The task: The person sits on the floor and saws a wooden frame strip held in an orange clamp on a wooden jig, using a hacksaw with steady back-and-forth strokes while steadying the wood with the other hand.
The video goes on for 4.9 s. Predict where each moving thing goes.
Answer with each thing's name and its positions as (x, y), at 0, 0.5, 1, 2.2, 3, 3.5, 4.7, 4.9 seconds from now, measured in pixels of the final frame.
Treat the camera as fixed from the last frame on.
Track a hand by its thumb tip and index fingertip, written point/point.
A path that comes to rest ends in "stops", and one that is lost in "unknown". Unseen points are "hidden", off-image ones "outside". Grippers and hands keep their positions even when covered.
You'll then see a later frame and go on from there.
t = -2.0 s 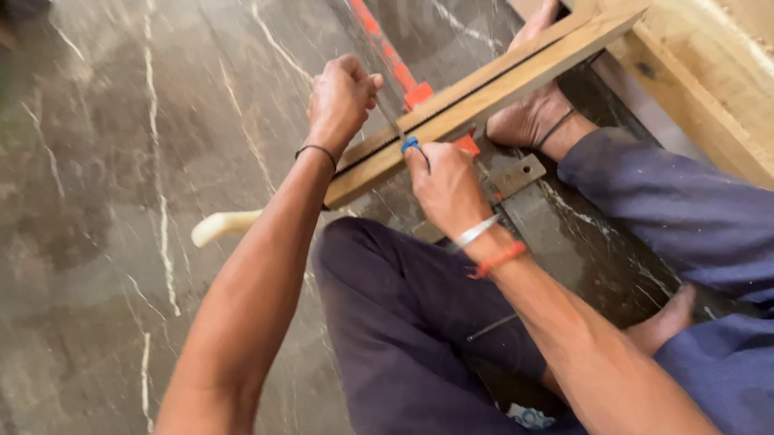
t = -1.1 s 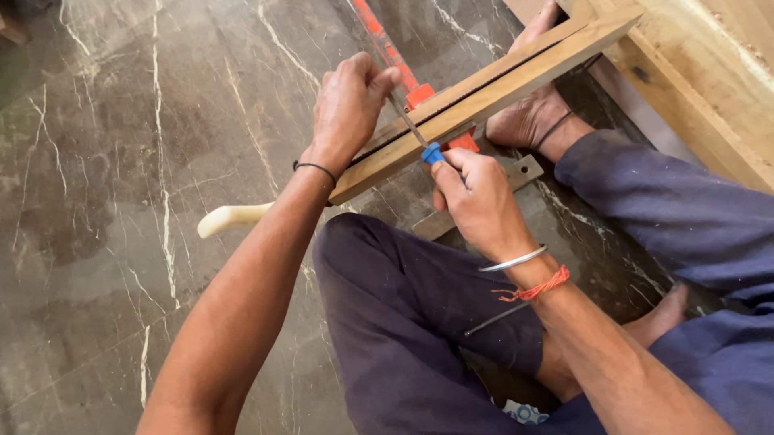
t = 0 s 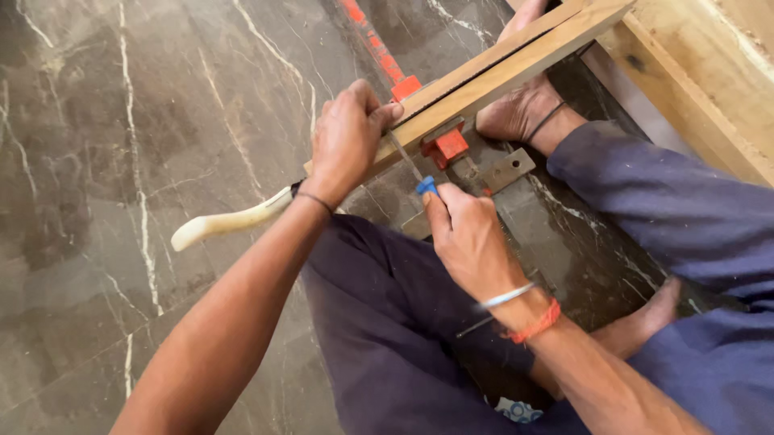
metal file with blue handle: (412, 168) (415, 169) (413, 164) (395, 137) (394, 140) (392, 138) (413, 162) (391, 125)
left hand: (391, 110)/(367, 121) (394, 112)/(370, 123) (392, 107)/(370, 118) (380, 77)/(360, 96) (371, 72)/(363, 94) (380, 76)/(360, 96) (393, 110)/(371, 117) (380, 70)/(358, 85)
right hand: (429, 193)/(436, 209) (430, 193)/(439, 211) (427, 188)/(436, 206) (406, 158)/(417, 178) (405, 161)/(414, 182) (406, 165)/(414, 184) (426, 186)/(438, 207) (406, 147)/(419, 170)

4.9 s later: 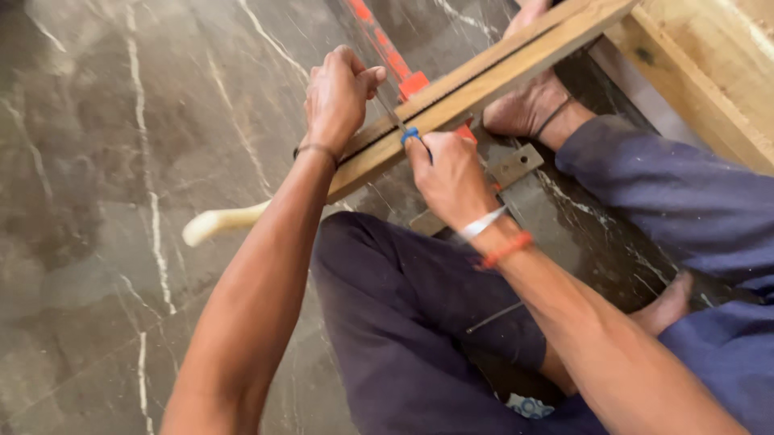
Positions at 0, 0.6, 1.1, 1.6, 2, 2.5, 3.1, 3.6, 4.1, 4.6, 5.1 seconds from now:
metal file with blue handle: (398, 122) (398, 120) (400, 125) (402, 118) (406, 128) (396, 117) (409, 137) (416, 144) (422, 154) (417, 112) (419, 145)
left hand: (387, 68)/(365, 83) (386, 66)/(366, 82) (390, 66)/(367, 84) (388, 64)/(365, 81) (389, 71)/(368, 87) (382, 66)/(360, 78) (391, 82)/(369, 94) (398, 95)/(375, 104) (402, 106)/(380, 111) (395, 56)/(371, 66) (401, 95)/(376, 104)
right hand: (414, 144)/(426, 167) (406, 138)/(419, 162) (409, 141)/(421, 164) (414, 134)/(423, 158) (418, 143)/(426, 167) (405, 131)/(419, 153) (423, 159)/(434, 180) (430, 169)/(443, 191) (435, 178)/(446, 197) (431, 134)/(438, 160) (434, 170)/(443, 190)

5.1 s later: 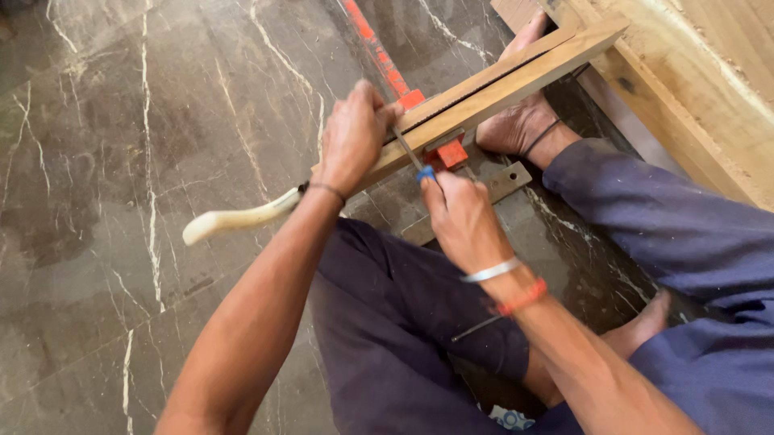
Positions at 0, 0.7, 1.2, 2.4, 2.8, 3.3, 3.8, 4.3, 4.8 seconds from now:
metal file with blue handle: (414, 158) (404, 144) (395, 131) (406, 135) (404, 143) (391, 126) (397, 136) (395, 130) (409, 146)
left hand: (399, 110)/(375, 118) (393, 86)/(370, 92) (386, 76)/(367, 92) (389, 81)/(368, 95) (391, 91)/(370, 103) (380, 79)/(363, 94) (388, 84)/(369, 101) (383, 81)/(366, 97) (396, 95)/(377, 106)
right hand: (427, 182)/(435, 202) (414, 165)/(424, 187) (404, 147)/(416, 169) (418, 155)/(424, 179) (415, 161)/(423, 180) (400, 142)/(408, 165) (407, 151)/(418, 176) (403, 143)/(413, 167) (422, 167)/(425, 189)

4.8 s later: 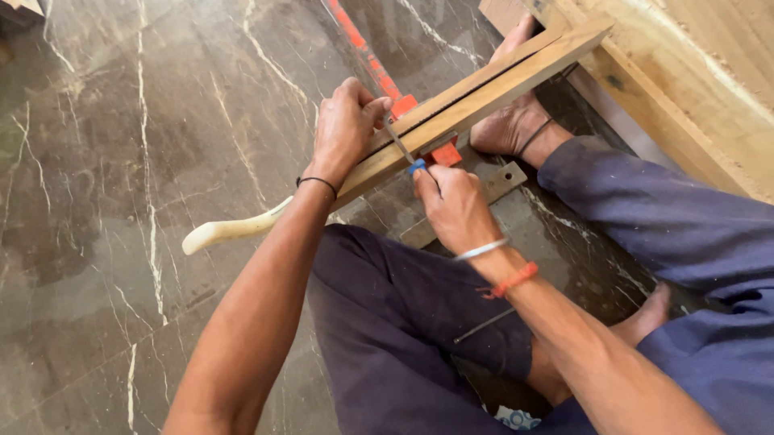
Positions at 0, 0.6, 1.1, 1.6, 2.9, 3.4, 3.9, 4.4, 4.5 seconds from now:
metal file with blue handle: (404, 151) (418, 173) (418, 172) (417, 169) (404, 128) (408, 153) (403, 146) (406, 155) (420, 176)
left hand: (390, 101)/(372, 113) (397, 120)/(377, 128) (396, 124)/(375, 132) (396, 117)/(375, 129) (387, 71)/(374, 92) (393, 99)/(373, 115) (390, 92)/(369, 107) (391, 102)/(371, 117) (396, 123)/(377, 132)
right hand: (417, 171)/(422, 192) (431, 189)/(439, 211) (432, 196)/(443, 216) (431, 189)/(442, 215) (413, 145)/(419, 172) (422, 176)/(429, 196) (414, 166)/(427, 188) (418, 176)/(429, 196) (431, 195)/(439, 215)

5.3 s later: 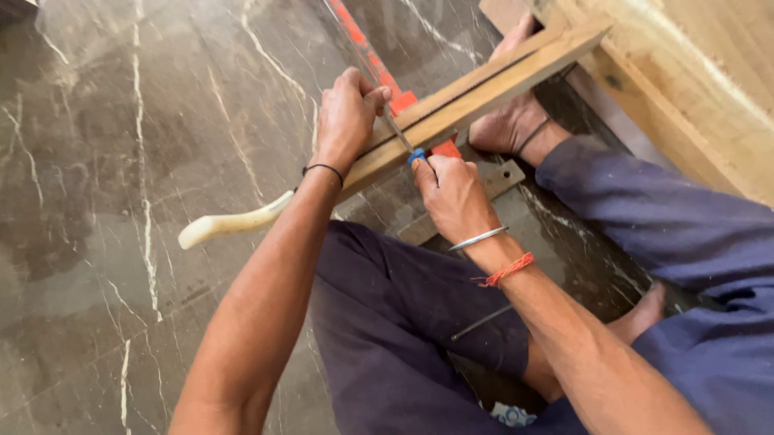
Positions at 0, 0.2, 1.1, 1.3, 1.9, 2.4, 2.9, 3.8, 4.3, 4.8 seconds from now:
metal file with blue handle: (404, 140) (420, 165) (421, 169) (400, 137) (400, 137) (398, 135) (402, 139) (392, 125) (409, 141) (405, 149)
left hand: (389, 89)/(370, 104) (398, 111)/(378, 121) (397, 118)/(378, 125) (385, 79)/(367, 94) (387, 84)/(369, 100) (384, 82)/(366, 97) (387, 87)/(371, 103) (379, 79)/(362, 96) (389, 81)/(371, 97) (383, 90)/(372, 103)
right hand: (417, 160)/(427, 182) (432, 186)/(443, 205) (435, 190)/(446, 212) (410, 155)/(421, 177) (410, 154)/(420, 179) (408, 153)/(419, 176) (411, 157)/(424, 180) (401, 137)/(408, 161) (422, 165)/(429, 185) (417, 175)/(423, 189)

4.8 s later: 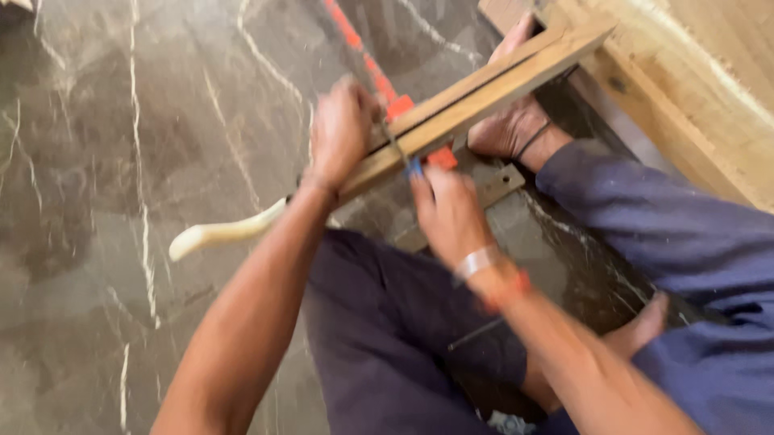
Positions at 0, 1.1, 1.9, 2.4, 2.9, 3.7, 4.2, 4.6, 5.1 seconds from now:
metal file with blue handle: (403, 153) (400, 147) (405, 157) (405, 139) (412, 172) (392, 133) (405, 152) (395, 134) (395, 131)
left hand: (380, 93)/(369, 106) (387, 92)/(369, 110) (387, 100)/(371, 115) (382, 84)/(368, 100) (392, 117)/(371, 126) (378, 77)/(362, 93) (390, 102)/(371, 112) (378, 81)/(365, 95) (380, 77)/(367, 94)
right hand: (413, 181)/(420, 195) (411, 164)/(420, 184) (418, 178)/(427, 197) (426, 170)/(421, 189) (428, 199)/(430, 213) (403, 147)/(411, 166) (417, 178)/(426, 196) (404, 150)/(413, 169) (402, 149)/(412, 168)

